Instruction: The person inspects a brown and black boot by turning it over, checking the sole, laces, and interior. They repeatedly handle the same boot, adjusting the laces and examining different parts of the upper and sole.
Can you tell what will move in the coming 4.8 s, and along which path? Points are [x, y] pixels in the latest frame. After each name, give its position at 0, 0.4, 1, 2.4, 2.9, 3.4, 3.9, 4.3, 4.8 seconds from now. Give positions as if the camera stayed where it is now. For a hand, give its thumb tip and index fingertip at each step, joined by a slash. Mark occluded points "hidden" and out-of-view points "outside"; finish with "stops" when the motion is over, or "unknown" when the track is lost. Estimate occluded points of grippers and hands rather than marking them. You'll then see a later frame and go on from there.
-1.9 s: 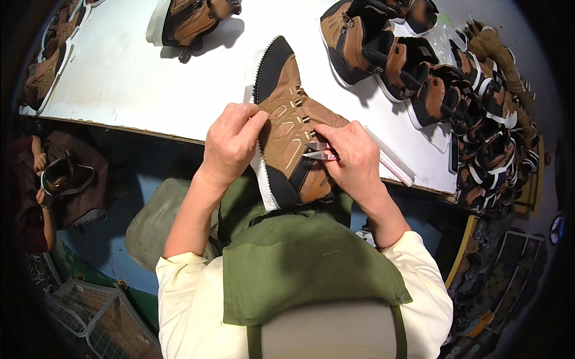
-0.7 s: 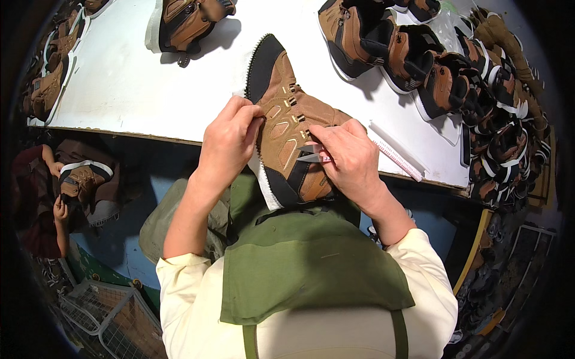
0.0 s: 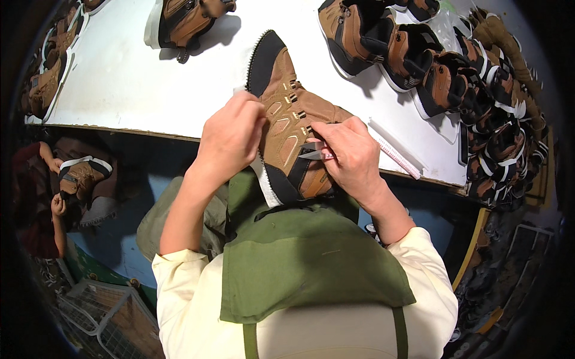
brown and black boot upper: [287, 125] [291, 125] [290, 126] [283, 122] [272, 120] [253, 117] [223, 116] [214, 118] [229, 112]
small thread snips: [320, 152] [330, 151] [355, 161] [350, 165] [352, 152] [342, 148] [303, 141] [298, 143] [322, 137]
left hand: [255, 118]/[255, 114] [253, 131]/[253, 125] [255, 130]/[262, 128] [237, 134]/[255, 125] [233, 130]/[255, 122] [217, 134]/[237, 136] [198, 138]/[215, 126] [184, 144]/[202, 129] [181, 132]/[203, 112]
right hand: [323, 145]/[316, 126] [336, 144]/[326, 123] [333, 158]/[333, 148] [322, 170]/[326, 155] [325, 159]/[331, 147] [312, 155]/[317, 141] [275, 153]/[285, 133] [272, 157]/[282, 136] [298, 169]/[308, 146]

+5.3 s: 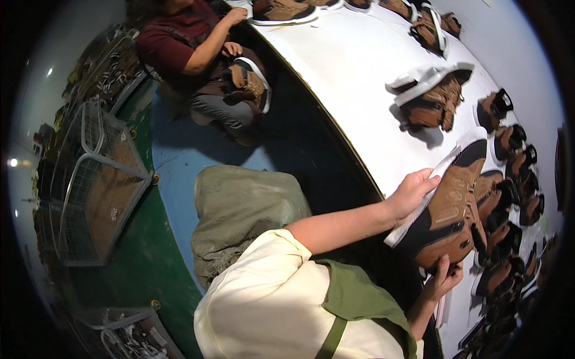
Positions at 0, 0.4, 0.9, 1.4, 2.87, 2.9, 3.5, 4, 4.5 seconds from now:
brown and black boot upper: [449, 206] [457, 202] [450, 209] [449, 205] [471, 214] [471, 215] [473, 213] [480, 203] [488, 209]
small thread snips: [449, 247] [458, 252] [461, 248] [464, 239] [492, 248] [492, 249] [491, 249] [504, 231] [526, 217]
left hand: [437, 177]/[445, 180] [429, 193]/[433, 190] [420, 218]/[427, 197] [421, 213]/[429, 188] [453, 187]/[457, 174] [453, 187]/[457, 175] [459, 192]/[464, 174] [469, 176]/[464, 174] [478, 151]/[477, 158]
right hand: [443, 257]/[445, 252] [454, 237]/[453, 230] [455, 236]/[452, 227] [459, 228]/[456, 218] [486, 234]/[480, 229] [486, 235]/[480, 229] [488, 233]/[480, 225] [494, 218]/[491, 206] [522, 203]/[504, 204]

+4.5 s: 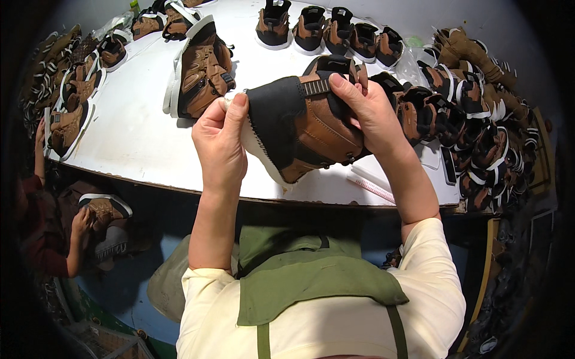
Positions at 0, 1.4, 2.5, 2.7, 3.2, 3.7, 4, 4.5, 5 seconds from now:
brown and black boot upper: [301, 124] [300, 127] [300, 127] [301, 131] [299, 137] [300, 135] [288, 117] [271, 120] [288, 167]
small thread snips: [358, 79] [342, 65] [330, 58] [325, 65] [318, 70] [322, 67] [325, 51] [354, 105] [349, 179]
left hand: [233, 98]/[245, 101] [252, 118]/[250, 103] [257, 111]/[263, 109] [257, 116]/[264, 115] [255, 128]/[266, 121] [259, 135]/[267, 119] [261, 140]/[262, 122] [252, 172]/[245, 138] [267, 189]/[271, 170]
right hand: [335, 76]/[321, 97] [322, 67]/[313, 91] [309, 66]/[312, 85] [304, 71]/[309, 89] [297, 79]/[303, 95] [299, 76]/[306, 90] [301, 66]/[307, 73] [327, 128]/[317, 109] [334, 179]/[327, 175]

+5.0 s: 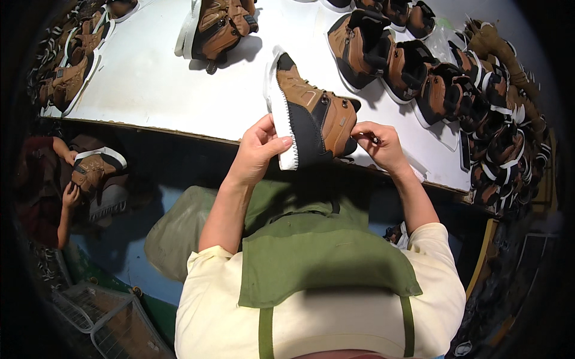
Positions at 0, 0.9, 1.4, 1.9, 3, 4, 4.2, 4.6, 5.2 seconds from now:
brown and black boot upper: [310, 117] [298, 110] [296, 108] [299, 113] [291, 119] [292, 118] [294, 116] [297, 120] [300, 122]
small thread snips: [373, 139] [360, 128] [355, 134] [357, 146] [350, 159] [356, 155] [357, 154] [338, 119] [344, 126]
left hand: [286, 136]/[291, 117] [282, 157]/[283, 137] [269, 128]/[275, 118] [258, 111]/[251, 101] [268, 123]/[271, 117] [262, 137]/[278, 122] [273, 143]/[280, 127] [294, 155]/[293, 135] [296, 158]/[292, 140]
right hand: [357, 137]/[350, 132] [335, 135]/[332, 126] [330, 141]/[331, 130] [332, 152]/[335, 141] [324, 164]/[327, 152] [330, 164]/[332, 150] [333, 164]/[333, 151] [329, 126]/[315, 126] [339, 143]/[311, 123]

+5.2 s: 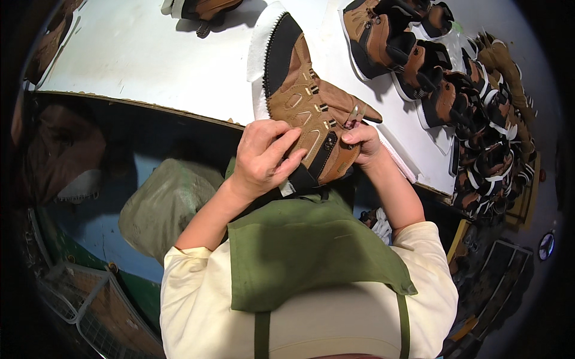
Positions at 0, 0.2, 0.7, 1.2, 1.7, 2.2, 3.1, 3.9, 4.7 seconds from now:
brown and black boot upper: [305, 108] [306, 108] [312, 104] [313, 100] [311, 92] [314, 92] [310, 92] [307, 96] [306, 101]
small thread snips: [353, 119] [354, 122] [360, 124] [356, 132] [351, 147] [352, 142] [348, 142] [343, 151] [344, 150]
left hand: [296, 149]/[297, 130] [296, 143]/[294, 128] [293, 131]/[291, 123] [292, 126]/[288, 120] [287, 125]/[284, 122] [287, 122]/[283, 121] [286, 123]/[282, 122] [283, 127]/[278, 123] [276, 134]/[273, 132]
right hand: [347, 139]/[315, 108] [345, 141]/[317, 109] [344, 146]/[320, 107] [336, 149]/[318, 113] [325, 162]/[320, 116] [327, 159]/[318, 119] [324, 161]/[316, 118] [318, 167]/[313, 125] [321, 166]/[313, 126]

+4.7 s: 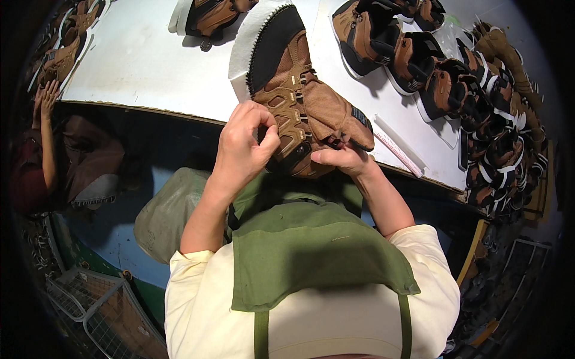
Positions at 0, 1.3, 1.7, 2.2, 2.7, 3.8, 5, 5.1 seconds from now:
brown and black boot upper: [295, 97] [297, 98] [298, 98] [300, 99] [303, 100] [271, 100] stops
small thread snips: [336, 141] [336, 142] [336, 139] [340, 134] [344, 129] [289, 94] [281, 106] [281, 106]
left hand: [269, 128]/[266, 126] [277, 127]/[272, 124] [273, 128]/[268, 126] [274, 126]/[271, 124] [280, 126]/[278, 120] [266, 110]/[263, 105] stops
right hand: [314, 156]/[306, 121] [314, 155]/[307, 117] [317, 154]/[306, 117] [318, 151]/[305, 119] [325, 144]/[310, 116] [299, 106]/[297, 87] [297, 109]/[295, 105] [297, 109]/[295, 106]

